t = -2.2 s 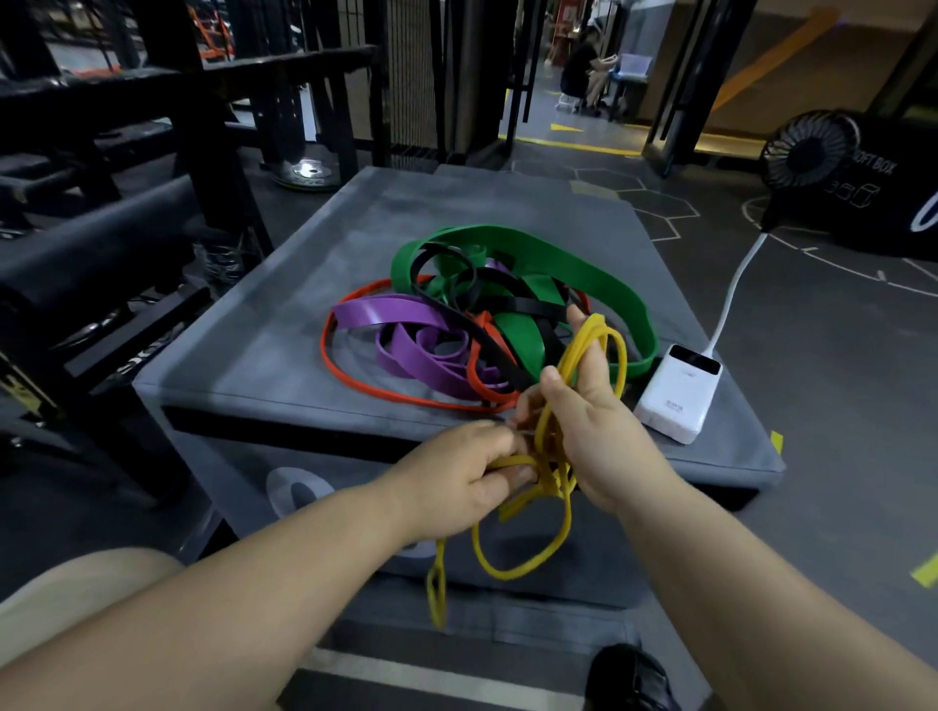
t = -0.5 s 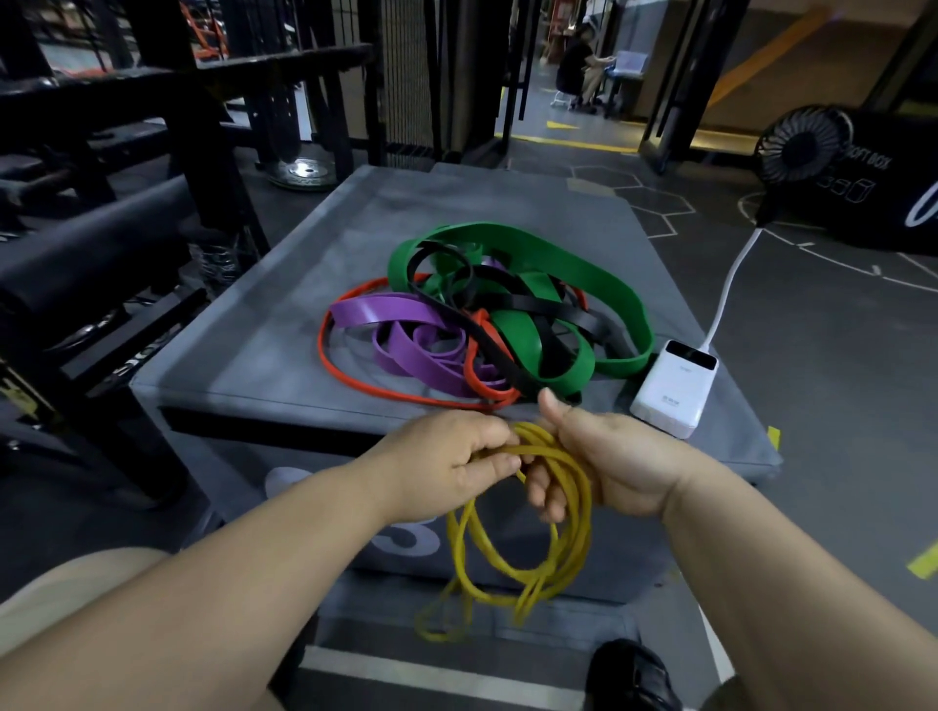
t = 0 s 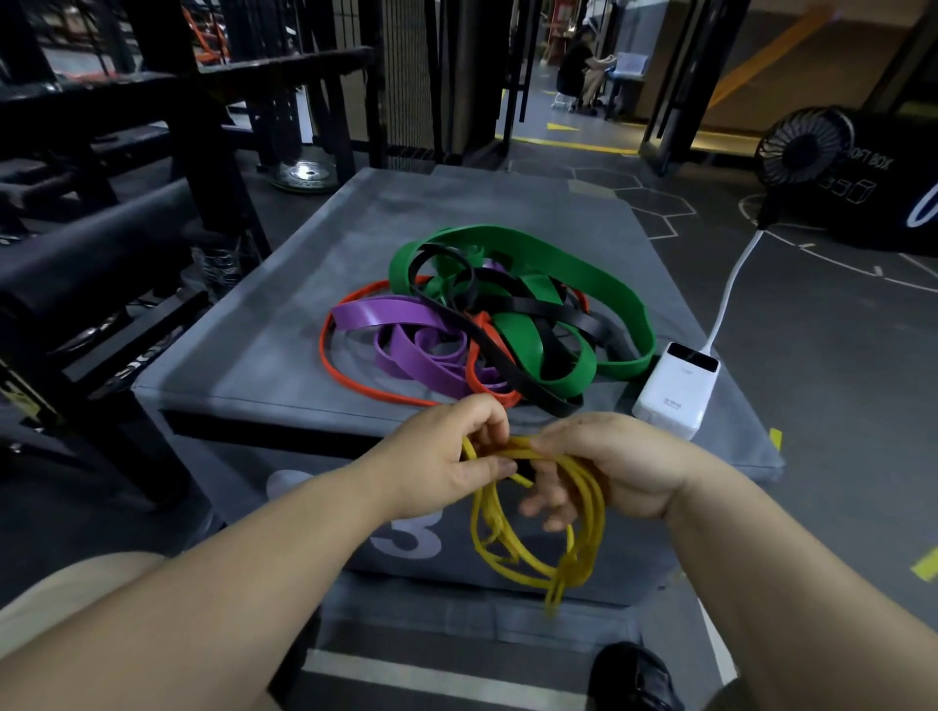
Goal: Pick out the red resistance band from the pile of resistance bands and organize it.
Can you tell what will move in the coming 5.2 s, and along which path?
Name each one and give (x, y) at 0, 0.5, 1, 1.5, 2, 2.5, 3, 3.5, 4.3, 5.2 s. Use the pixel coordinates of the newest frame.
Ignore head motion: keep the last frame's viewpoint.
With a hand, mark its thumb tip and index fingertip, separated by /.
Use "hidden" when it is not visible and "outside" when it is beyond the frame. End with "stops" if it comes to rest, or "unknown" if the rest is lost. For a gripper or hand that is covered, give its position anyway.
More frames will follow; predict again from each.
yellow resistance band: (542, 520) (531, 521) (573, 486) (596, 438) (604, 439) (652, 428) (659, 413) (664, 412) (605, 435) (606, 452)
left hand: (519, 464)/(505, 443) (510, 465)/(495, 432) (490, 480)/(482, 476) (441, 406)/(456, 411) (398, 367)/(414, 379) (368, 344)/(380, 367) (359, 338)/(351, 354) (377, 322)/(397, 340) (459, 377)/(394, 313) (472, 449)/(459, 459)
right hand: (525, 446)/(532, 477) (513, 429)/(532, 474) (600, 364)/(568, 382) (687, 340)/(680, 340) (698, 304)/(678, 318) (731, 304)/(737, 327) (747, 309)/(745, 332) (756, 297)/(751, 323) (672, 301)/(664, 329) (686, 316)/(682, 346)

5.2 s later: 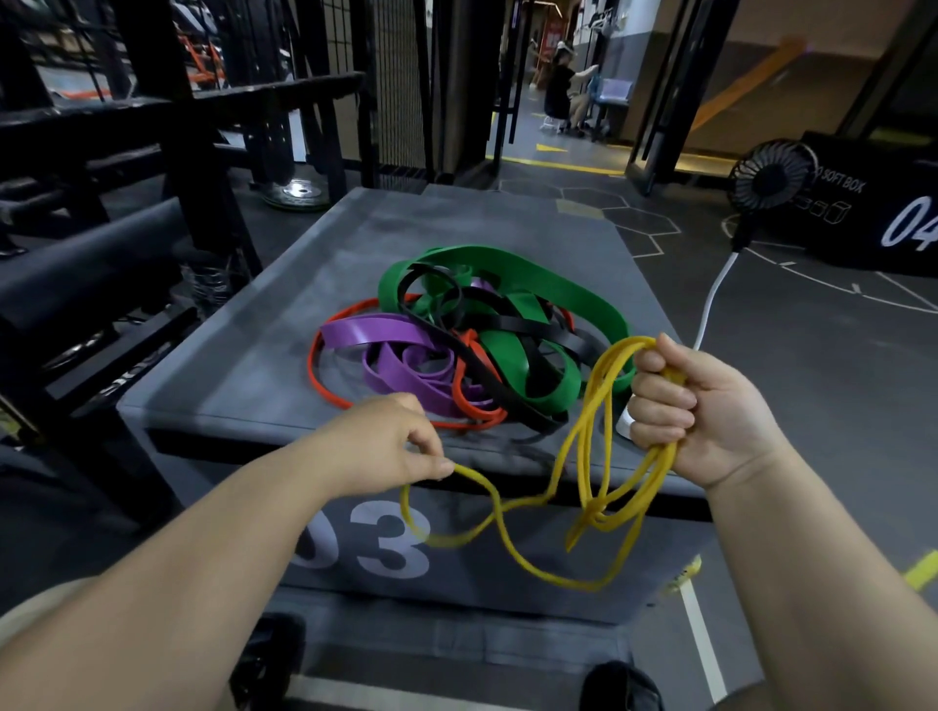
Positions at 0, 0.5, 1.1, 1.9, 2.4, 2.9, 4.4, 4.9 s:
yellow resistance band: (586, 469) (570, 477) (560, 485) (531, 488) (523, 551) (524, 524) (538, 465) (551, 468)
left hand: (457, 466)/(444, 476) (463, 426)/(471, 441) (471, 431)/(486, 434) (497, 441)/(510, 430) (512, 473)/(476, 415) (486, 462)/(484, 461) (447, 417)/(450, 416) (466, 457)/(475, 445)
right hand: (660, 337)/(657, 366) (630, 361)/(620, 380) (582, 380)/(580, 389) (510, 421)/(486, 431) (486, 436)/(501, 472) (513, 478)/(533, 468) (582, 406)/(599, 416) (616, 375)/(623, 396)

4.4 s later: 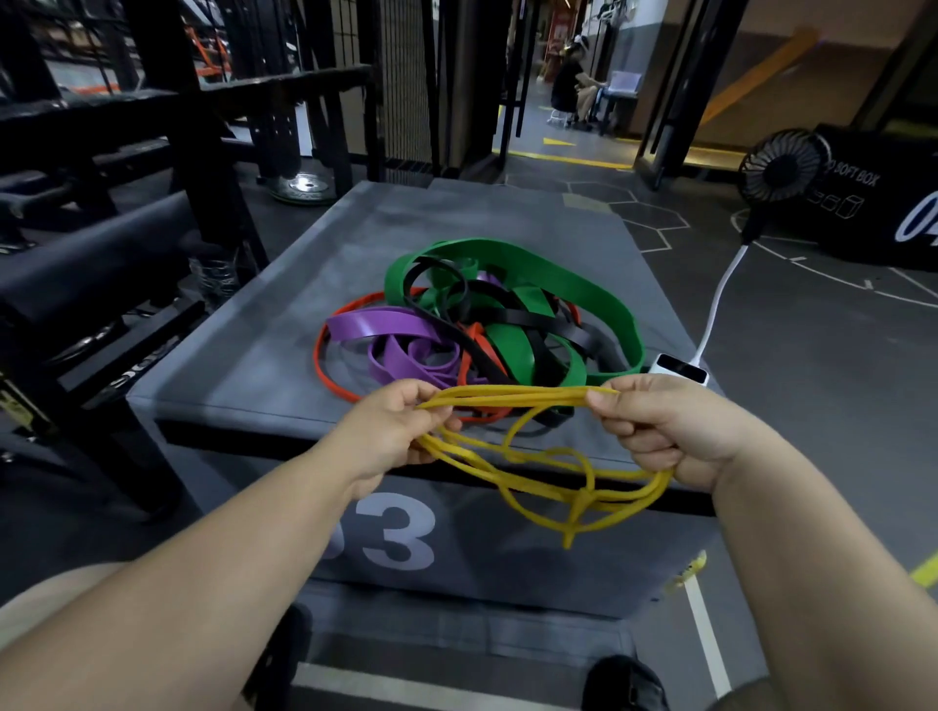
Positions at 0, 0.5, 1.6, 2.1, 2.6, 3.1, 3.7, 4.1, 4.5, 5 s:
yellow resistance band: (542, 457) (556, 461) (589, 492) (537, 497) (430, 488) (143, 482) hidden hidden hidden hidden
left hand: (452, 410)/(454, 408) (470, 449)/(480, 437) (524, 482)/(510, 389) (537, 436)/(539, 400) (423, 387)/(415, 390) (83, 252)/(73, 282) unknown
right hand: (587, 399)/(604, 409) (621, 368)/(629, 390) (563, 405)/(585, 430) (516, 403)/(531, 427) (439, 394)/(436, 408) (69, 242)/(100, 317) unknown

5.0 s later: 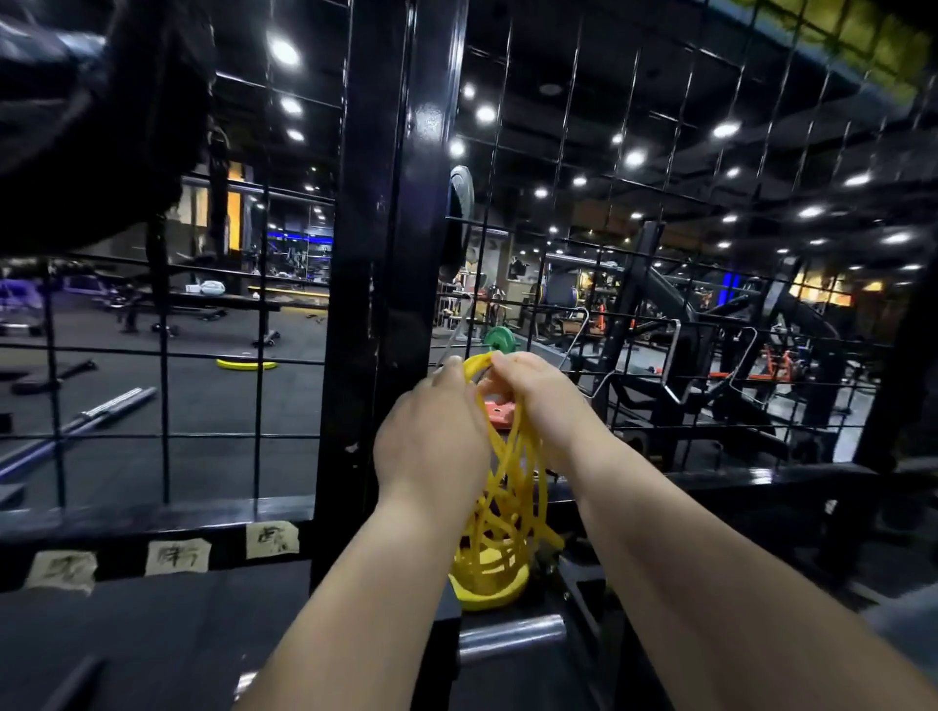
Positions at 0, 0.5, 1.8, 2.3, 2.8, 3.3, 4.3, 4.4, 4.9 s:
yellow resistance band: (506, 476) (501, 492) (488, 508) (488, 508) hidden hidden hidden hidden hidden
left hand: (466, 371)/(453, 347) (466, 373)/(465, 374) (562, 597)/(553, 591) (883, 682)/(875, 698) outside outside outside outside outside
right hand: (485, 354)/(479, 375) (486, 362)/(470, 376) (600, 564)/(581, 585) outside outside outside outside outside outside

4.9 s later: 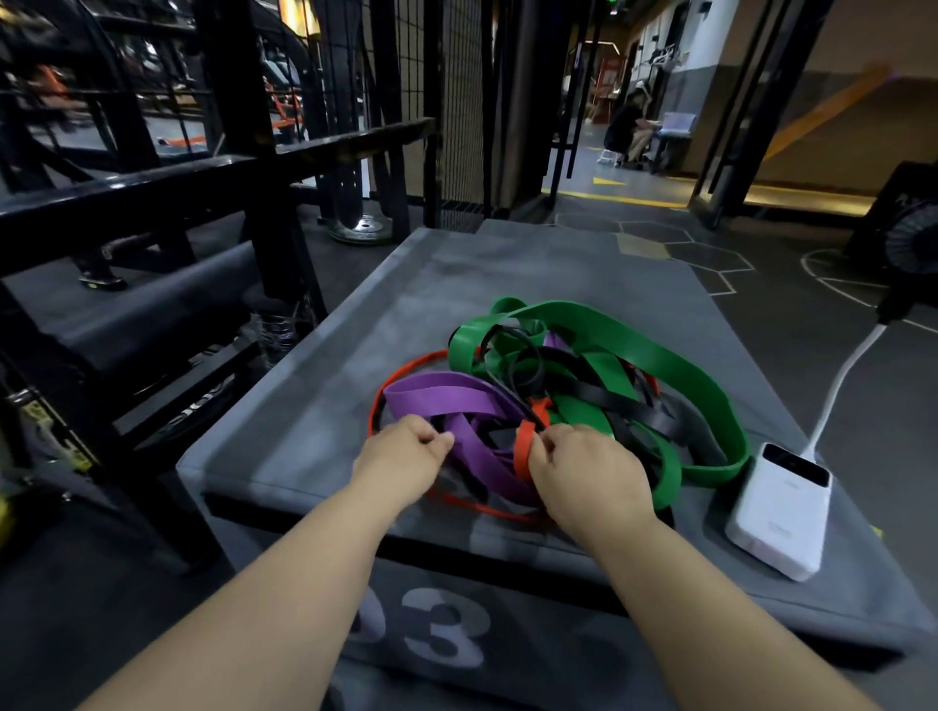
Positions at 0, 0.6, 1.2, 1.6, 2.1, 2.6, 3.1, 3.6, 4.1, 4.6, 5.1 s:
red resistance band: (523, 452) (518, 464) (539, 463) (547, 474) (513, 500) (497, 325) (493, 335) (497, 382) (584, 406) (513, 511) (560, 529)
green resistance band: (605, 367) (605, 367) (605, 367) (605, 367) (605, 367) (628, 242) (576, 347) stops
black resistance band: (557, 393) (557, 393) (557, 393) (557, 393) (557, 393) (635, 169) (553, 327) stops
left hand: (453, 431)/(440, 447) (534, 442)/(539, 448) (558, 456)/(561, 447) (549, 419)/(558, 441) (520, 405)/(530, 412) (530, 185)/(545, 186) (534, 207)/(544, 207) (539, 260)/(535, 286) (535, 257)/(558, 300) (542, 381)/(552, 422) (504, 390)/(520, 446)
right hand: (528, 424)/(540, 437) (512, 473)/(523, 454) (551, 401)/(536, 444) (539, 417)/(526, 428) (516, 444)/(519, 488) (557, 185)/(519, 225) (561, 221)/(547, 217) (558, 231)/(552, 231) (537, 313)/(522, 340) (573, 378)/(521, 412) (554, 374)/(539, 409)

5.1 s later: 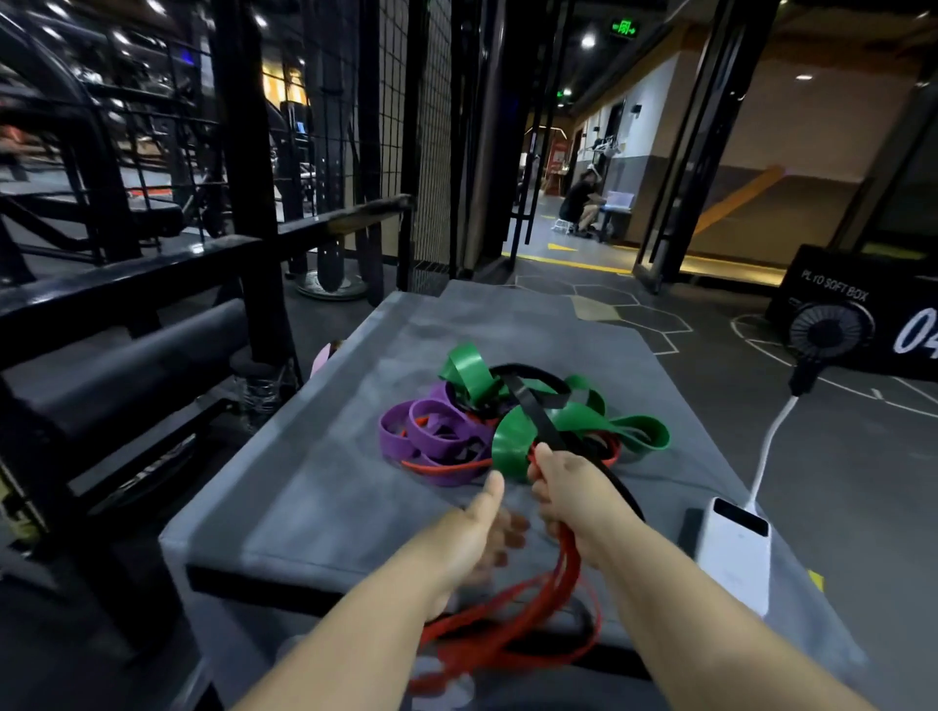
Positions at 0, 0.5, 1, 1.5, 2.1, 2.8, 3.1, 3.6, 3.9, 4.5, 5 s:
red resistance band: (550, 586) (521, 500) (481, 583) (515, 608) (582, 616) (503, 604) (494, 615) (498, 589) (465, 604) (448, 604) (464, 596)
purple resistance band: (435, 434) (435, 434) (435, 434) (435, 434) (435, 434) (435, 434) (435, 434) (435, 434) (435, 434) (435, 434) (533, 473)
left hand: (499, 459)/(507, 508) (526, 469)/(556, 485) (508, 470)/(530, 491) (581, 492)/(597, 526) (525, 475)/(554, 513) (536, 478)/(555, 495) (561, 501)/(575, 529) (527, 536)/(538, 530) (503, 490)/(503, 507) (499, 476)/(499, 470) (529, 481)/(528, 475)
right hand: (538, 442)/(526, 474) (511, 514)/(502, 537) (525, 503)/(505, 557) (567, 436)/(526, 443) (544, 493)/(552, 516) (563, 492)/(538, 511) (553, 471)/(560, 499) (531, 474)/(529, 477) (552, 468)/(546, 472) (554, 481)/(536, 451) (530, 463)/(540, 487)

